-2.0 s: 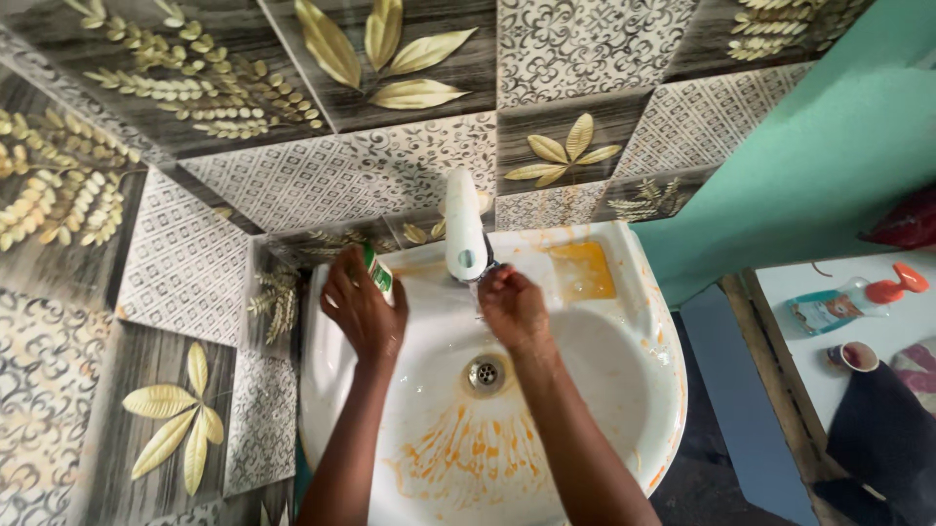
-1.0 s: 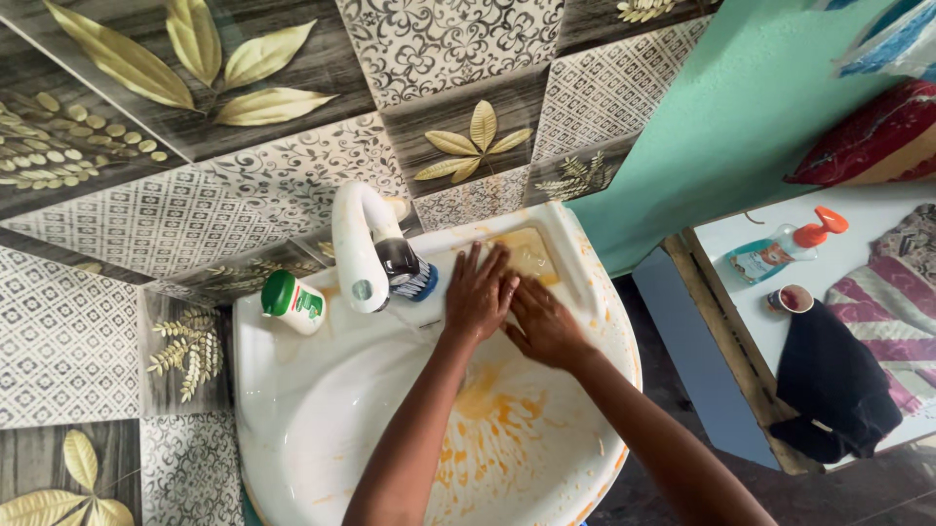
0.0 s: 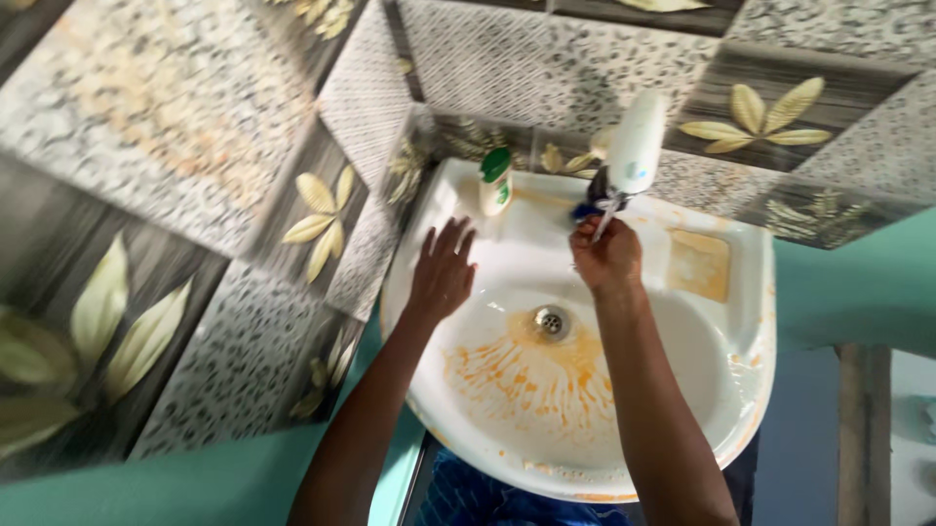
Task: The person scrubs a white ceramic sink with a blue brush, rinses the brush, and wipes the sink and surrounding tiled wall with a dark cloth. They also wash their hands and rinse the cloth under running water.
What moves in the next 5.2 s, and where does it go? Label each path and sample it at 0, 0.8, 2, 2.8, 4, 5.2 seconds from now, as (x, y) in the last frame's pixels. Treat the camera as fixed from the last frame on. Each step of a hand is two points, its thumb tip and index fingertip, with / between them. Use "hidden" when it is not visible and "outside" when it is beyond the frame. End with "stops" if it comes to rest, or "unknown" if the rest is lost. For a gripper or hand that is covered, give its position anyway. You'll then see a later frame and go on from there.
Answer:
left hand: (475, 267)/(472, 233) (426, 320)/(399, 280) (576, 443)/(563, 437) (609, 425)/(601, 393) (485, 378)/(473, 335) (592, 279)/(603, 265)
right hand: (606, 220)/(603, 218) (570, 210)/(558, 211) (577, 428)/(575, 446) (620, 436)/(629, 433) (527, 350)/(509, 349) (666, 222)/(666, 203)

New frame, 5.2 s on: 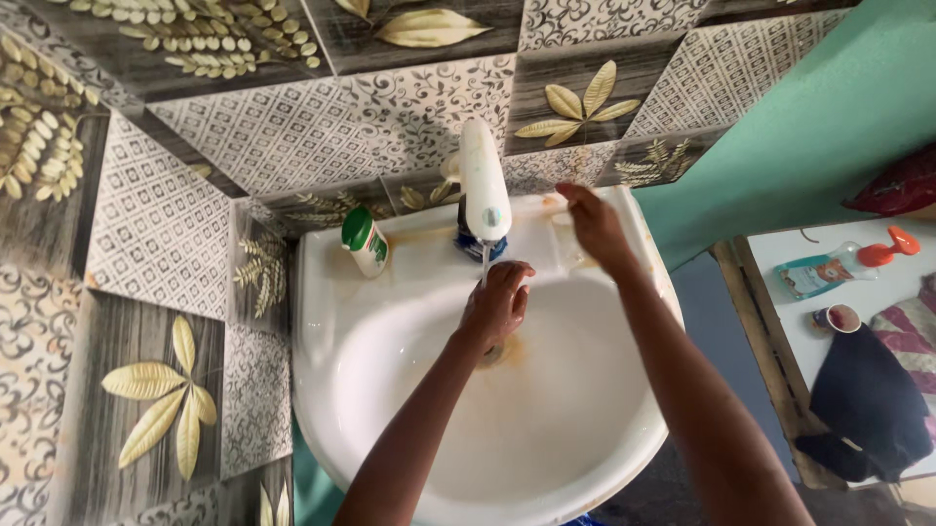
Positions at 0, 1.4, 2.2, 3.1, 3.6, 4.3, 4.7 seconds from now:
left hand: (524, 291)/(529, 274) (505, 306)/(503, 267) (513, 302)/(507, 258) (587, 283)/(578, 227) (648, 233)/(628, 194) (696, 410)/(687, 392) (662, 462)/(675, 450)
right hand: (568, 206)/(561, 187) (497, 252)/(487, 254) (524, 235)/(514, 233) (619, 195)/(625, 187) (643, 285)/(689, 271) (765, 335)/(751, 321) (680, 334)/(700, 296)

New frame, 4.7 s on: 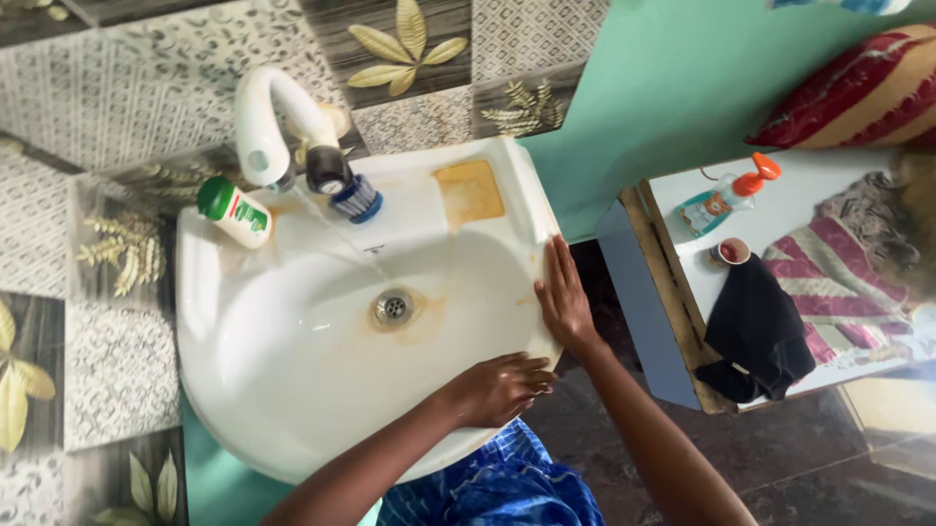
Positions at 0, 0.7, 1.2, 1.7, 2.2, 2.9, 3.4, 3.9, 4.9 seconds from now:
left hand: (531, 405)/(544, 392) (319, 418)/(304, 393) (247, 375)/(208, 332) (351, 406)/(315, 373) (442, 384)/(434, 366) (366, 342)/(368, 368) (286, 317)/(280, 319) (274, 318)/(271, 316) (234, 330)/(230, 325)
right hand: (538, 282)/(554, 243) (401, 320)/(389, 316) (364, 190)/(356, 190) (349, 238)/(336, 251) (337, 264)/(333, 283) (344, 180)/(337, 179) (373, 179)/(368, 180) (320, 195)/(299, 199) (280, 234)/(276, 239)

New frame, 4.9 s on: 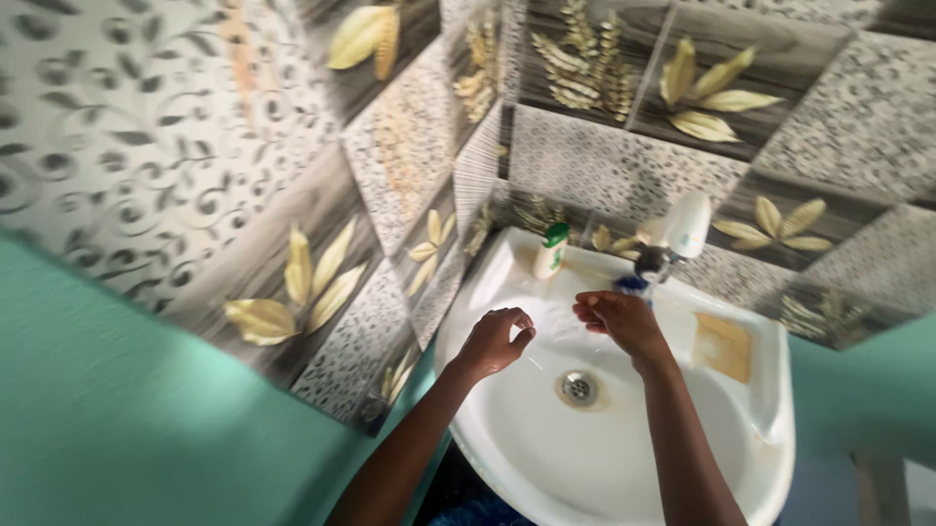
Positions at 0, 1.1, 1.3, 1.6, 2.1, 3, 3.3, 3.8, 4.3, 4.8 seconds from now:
dark cloth: outside outside outside outside outside (589, 347) (593, 366) (615, 335) (615, 352) (603, 369)
left hand: (532, 334)/(528, 329) (737, 467)/(733, 463) (790, 501)/(781, 495) outside outside (538, 353)/(545, 344) (531, 356)/(542, 348) (605, 307)/(612, 288) (610, 322)/(609, 304) (601, 338)/(602, 328)
right hand: (599, 298)/(587, 298) outside outside outside outside (655, 335)/(654, 336) (672, 334)/(661, 342) (665, 300)/(658, 281) (636, 303)/(625, 304) (620, 265)/(633, 280)

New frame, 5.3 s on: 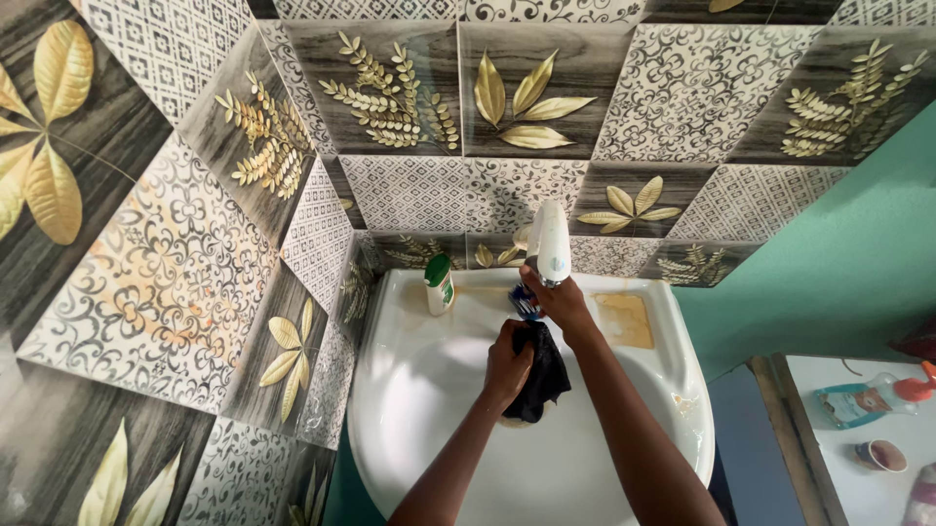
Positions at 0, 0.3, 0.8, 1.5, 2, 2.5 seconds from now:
dark cloth: (538, 373) (530, 387) (521, 380) (553, 383) (534, 383) (530, 274)
left hand: (529, 343)/(528, 332) (527, 344)/(530, 331) (522, 332)/(526, 332) (540, 352)/(534, 349) (514, 348)/(523, 341) (388, 224)/(396, 202)
right hand: (524, 275)/(531, 290) (535, 345)/(528, 324) (531, 337)/(530, 345) (526, 383)/(512, 362) (551, 354)/(548, 350) (814, 195)/(774, 216)

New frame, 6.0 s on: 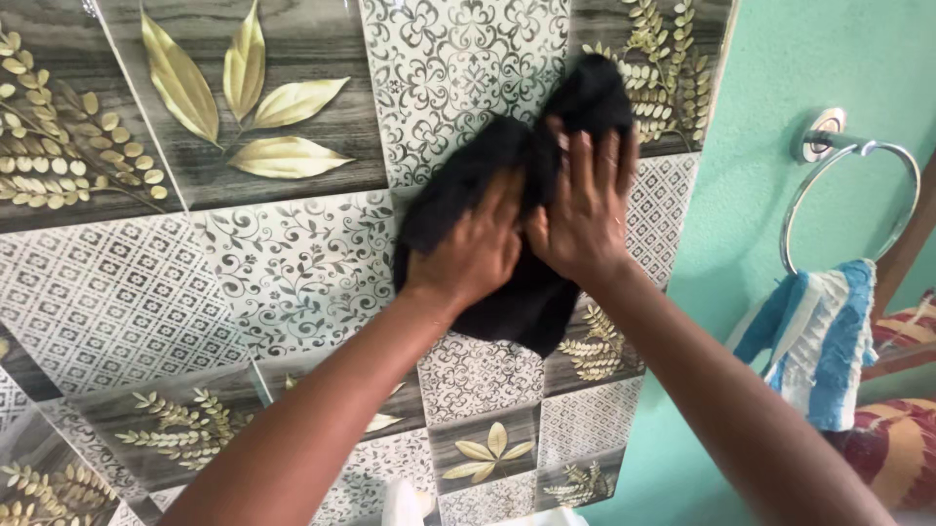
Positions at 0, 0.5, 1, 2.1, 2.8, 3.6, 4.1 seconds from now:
dark cloth: (515, 219) (546, 232) (572, 243) (289, 456) (379, 508) outside outside

